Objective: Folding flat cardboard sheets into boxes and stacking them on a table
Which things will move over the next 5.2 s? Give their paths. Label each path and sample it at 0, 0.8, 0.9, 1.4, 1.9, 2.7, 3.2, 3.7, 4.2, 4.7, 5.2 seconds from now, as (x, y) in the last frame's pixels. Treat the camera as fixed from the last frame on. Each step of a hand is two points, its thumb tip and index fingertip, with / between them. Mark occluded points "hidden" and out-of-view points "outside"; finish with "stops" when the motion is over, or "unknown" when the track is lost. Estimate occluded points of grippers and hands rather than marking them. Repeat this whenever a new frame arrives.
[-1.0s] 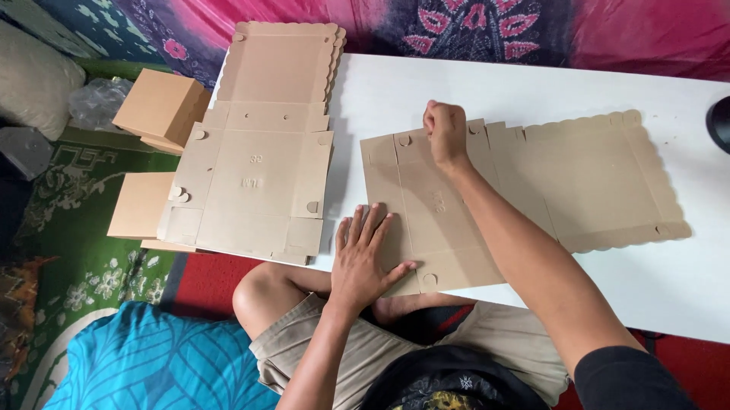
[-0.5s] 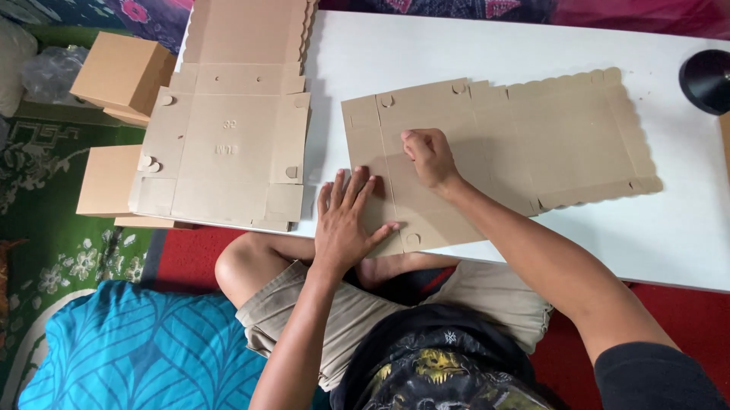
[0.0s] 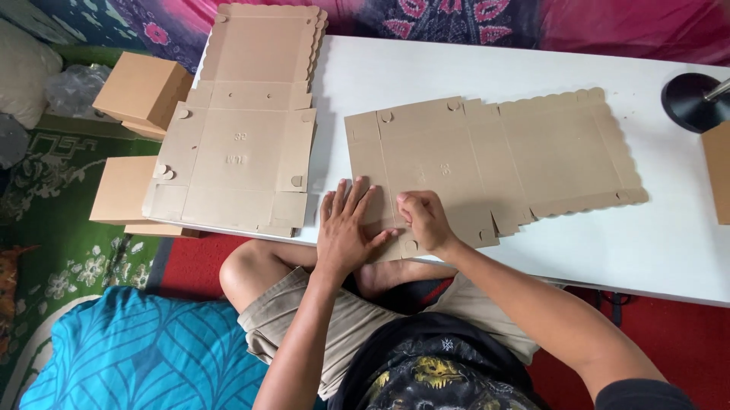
right hand: (400, 196)/(413, 220) (454, 198)/(462, 225) (483, 183)/(491, 210) (492, 183)/(494, 209) (464, 176)/(467, 198) (459, 189)/(467, 213) (486, 176)/(483, 198) (451, 133)/(454, 153) (418, 91)/(426, 113) (389, 132)/(393, 154) (412, 194)/(421, 216)

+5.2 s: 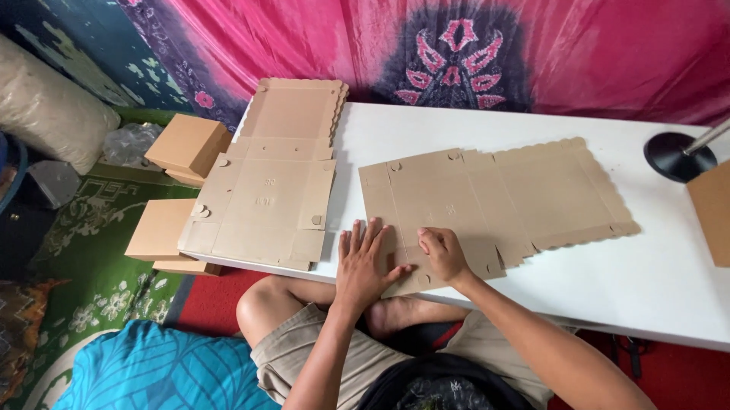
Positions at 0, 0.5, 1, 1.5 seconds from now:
flat die-cut cardboard sheet: (488, 208) (482, 203) (467, 209) (463, 208)
left hand: (409, 266)/(387, 228) (416, 268)/(385, 229) (424, 288)/(391, 250) (421, 291)/(401, 267)
right hand: (421, 231)/(430, 252) (443, 218)/(453, 239) (475, 204)/(481, 226) (521, 166)/(524, 197)

